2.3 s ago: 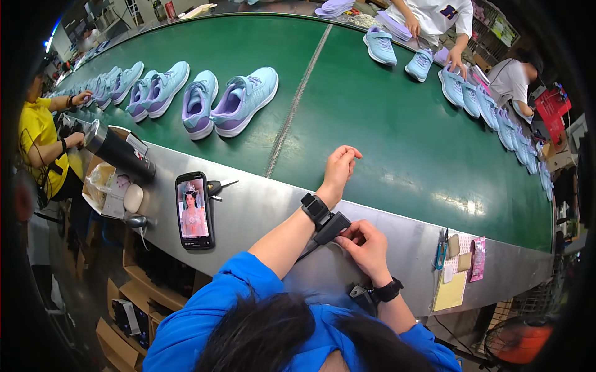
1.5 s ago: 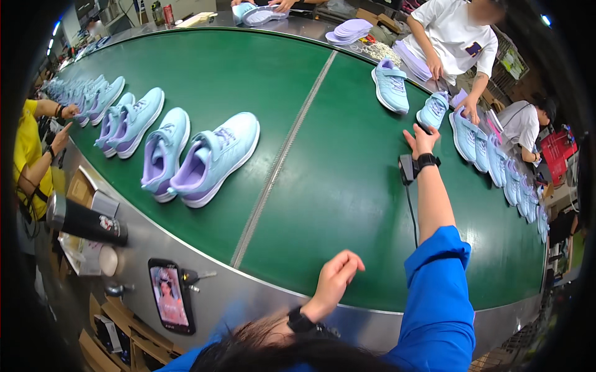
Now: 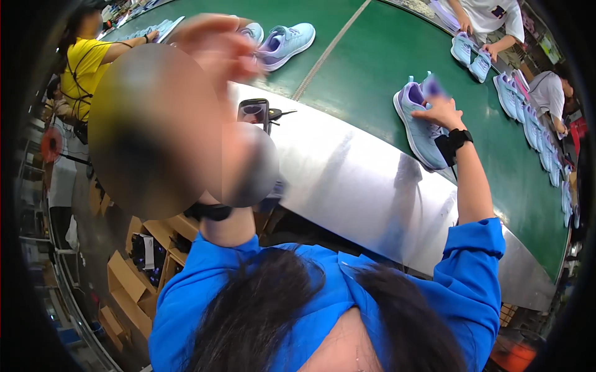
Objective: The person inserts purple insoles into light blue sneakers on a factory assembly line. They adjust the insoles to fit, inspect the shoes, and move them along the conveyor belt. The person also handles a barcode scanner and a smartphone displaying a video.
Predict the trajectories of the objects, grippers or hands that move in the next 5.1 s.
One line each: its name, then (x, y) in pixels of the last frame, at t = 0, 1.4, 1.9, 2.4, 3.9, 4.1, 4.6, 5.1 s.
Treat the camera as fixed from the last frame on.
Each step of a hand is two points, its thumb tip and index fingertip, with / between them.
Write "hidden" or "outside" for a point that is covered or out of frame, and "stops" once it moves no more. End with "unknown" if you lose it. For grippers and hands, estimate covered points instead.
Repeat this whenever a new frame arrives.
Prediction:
light blue and purple sneaker: (416, 127) (424, 210) (433, 217) (437, 213) (424, 199) (424, 196) (412, 198) (418, 194)
light blue and purple sneaker: (436, 97) (396, 189) (393, 193) (399, 193) (369, 181) (382, 179) (376, 178) (383, 173)
left hand: (209, 46)/(236, 25) (381, 216)/(371, 181) (366, 216)/(379, 195) (371, 224)/(386, 202) (356, 197)/(353, 184) (367, 195)/(372, 187) (362, 223)/(360, 189) (395, 256)/(402, 230)
right hand: (415, 119)/(427, 107) (411, 234)/(435, 222) (428, 240)/(428, 227) (420, 244)/(419, 227) (437, 235)/(442, 216) (437, 231)/(428, 213) (415, 242)/(423, 222) (429, 236)/(428, 223)

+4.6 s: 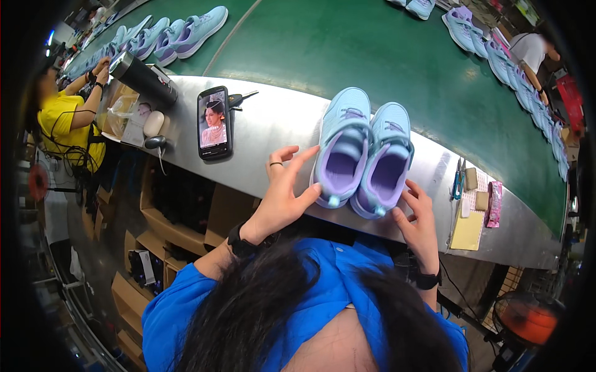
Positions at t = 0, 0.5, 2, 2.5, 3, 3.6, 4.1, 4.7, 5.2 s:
light blue and purple sneaker: (385, 160) (395, 161) (248, 12) stops
light blue and purple sneaker: (342, 144) (347, 137) (233, 24) stops
light blue and purple sneaker: hidden hidden outside outside outside outside (367, 6) (401, 90) (413, 88)
light blue and purple sneaker: (421, 7) (421, 7) (421, 7) (421, 7) (421, 7) outside (401, 16) (415, 67) (413, 44)
left hand: (322, 189)/(315, 152) (370, 226)/(372, 194) (409, 90)/(407, 90) (379, 76)/(380, 84) (386, 89)/(385, 95) (389, 100)/(388, 101) (373, 80)/(375, 86) (381, 77)/(376, 83) (333, 174)/(333, 176)
right hand: (394, 209)/(400, 185) (409, 200)/(407, 186) (415, 149)/(406, 148) (401, 100)/(395, 100) (393, 8)/(407, 9) outside (392, 32)/(402, 28) (406, 78)/(414, 63) (434, 106)/(434, 82)

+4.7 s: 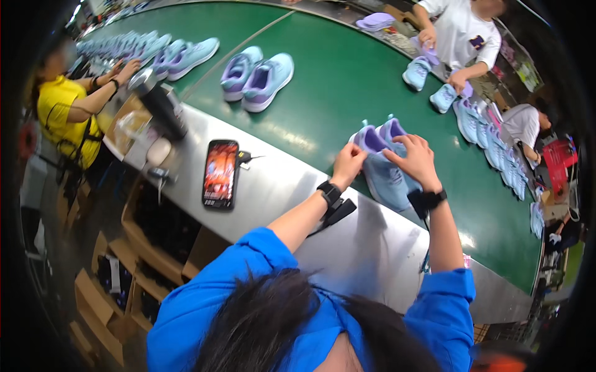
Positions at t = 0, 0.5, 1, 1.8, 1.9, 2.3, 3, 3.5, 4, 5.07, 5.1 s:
light blue and purple sneaker: (380, 169) (388, 178) (374, 260) (390, 261) (392, 260) (396, 255) (400, 253) (398, 252) (393, 253) (390, 249) (387, 249)
light blue and purple sneaker: (398, 141) (401, 130) (341, 228) (347, 248) (351, 248) (352, 247) (357, 228) (341, 226) (335, 229) (354, 229) (353, 229)
left hand: (365, 151)/(360, 155) (312, 237)/(311, 238) (328, 255)/(315, 220) (335, 267)/(343, 255) (341, 266)/(347, 253) (340, 268)/(347, 251) (317, 263)/(333, 229) (305, 250)/(319, 219) (293, 216)/(307, 214) (327, 235)/(345, 229) (326, 234)/(344, 228)
right hand: (386, 156)/(397, 141) (405, 188)/(409, 168) (383, 278)/(378, 261) (385, 283)/(380, 268) (384, 284)/(379, 268) (388, 283)/(376, 269) (387, 289)/(389, 262) (388, 283)/(412, 264) (411, 281)/(409, 263) (395, 275)/(382, 260) (393, 275)/(380, 259)

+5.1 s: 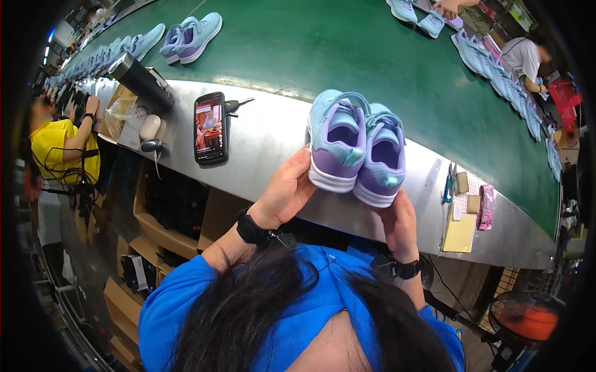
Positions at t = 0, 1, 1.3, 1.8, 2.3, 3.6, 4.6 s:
light blue and purple sneaker: (381, 154) (372, 156) (383, 158) (389, 157) (396, 159) (409, 149) (412, 149)
left hand: (309, 150)/(330, 143) (343, 210)/(356, 193) (363, 208)/(363, 197) (366, 203)/(367, 197) (372, 212)/(373, 205) (373, 198)/(375, 191) (364, 220)/(370, 216)
right hand: (400, 192)/(383, 178) (361, 217)/(375, 186) (377, 203)/(390, 184) (378, 205)/(393, 187) (388, 203)/(402, 187) (381, 205)/(401, 194) (400, 200)/(412, 185)

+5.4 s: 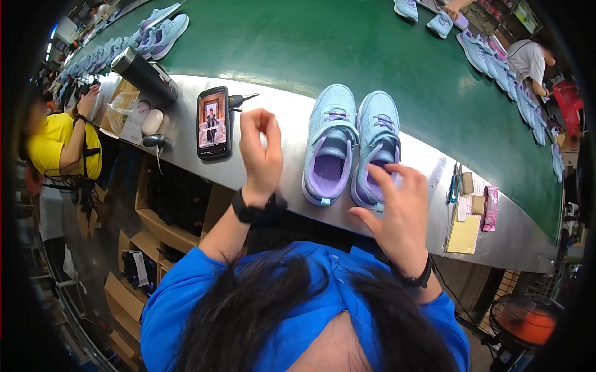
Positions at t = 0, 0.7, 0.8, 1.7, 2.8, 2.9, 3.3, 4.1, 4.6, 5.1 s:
light blue and purple sneaker: (377, 147) (311, 26) (275, 2) (227, 19) stops
light blue and purple sneaker: (330, 143) (260, 19) (226, 4) (207, 19) stops
left hand: (273, 121)/(270, 117) (311, 84)/(308, 84) (309, 83)/(308, 82) (363, 90)/(367, 91) (364, 76)/(367, 79) (366, 76)/(367, 79) (363, 74)/(366, 79) (382, 112)/(383, 113) stops
right hand: (362, 209)/(373, 167) (284, 39)/(301, 18) outside (388, 103)/(384, 103) (390, 106)/(387, 110) (390, 106)/(387, 110) (389, 106)/(387, 108) (387, 111)/(384, 112) (386, 115)/(383, 114) (381, 116)/(378, 116)

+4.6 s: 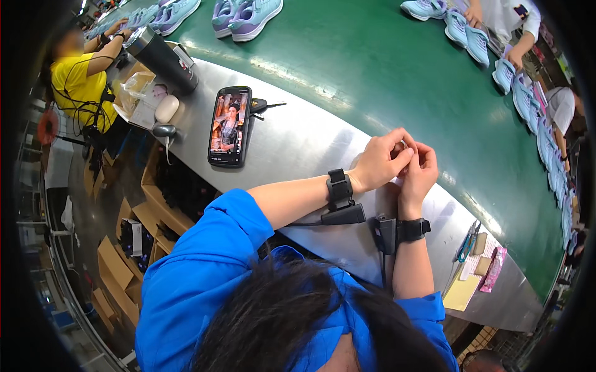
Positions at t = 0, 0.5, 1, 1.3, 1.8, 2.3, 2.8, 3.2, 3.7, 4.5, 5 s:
light blue and purple sneaker: (456, 27) (456, 27) (456, 27) (456, 27) (456, 27) (456, 27) (456, 27) (456, 27) outside (500, 119) (452, 184)
light blue and purple sneaker: (478, 46) (478, 46) (478, 46) (478, 46) (478, 46) (478, 46) (478, 46) (478, 46) outside (541, 93) (455, 129)
left hand: (410, 151)/(411, 150) (407, 149)/(407, 149) (407, 148)/(407, 149) (407, 150)/(406, 150) (401, 145)/(399, 142) (399, 149)/(399, 147) (405, 166)/(401, 169) (409, 179)/(402, 182) (409, 171)/(406, 179) (420, 162)/(413, 169) (354, 189)/(348, 195)
right hand: (413, 148)/(410, 146) (408, 148)/(405, 147) (408, 148)/(405, 146) (407, 148)/(405, 145) (404, 145)/(402, 147) (402, 148)/(400, 148) (444, 96)/(435, 93) (461, 51)/(473, 59) (456, 55)/(471, 61) (431, 120)/(450, 95) (455, 177)/(454, 158)

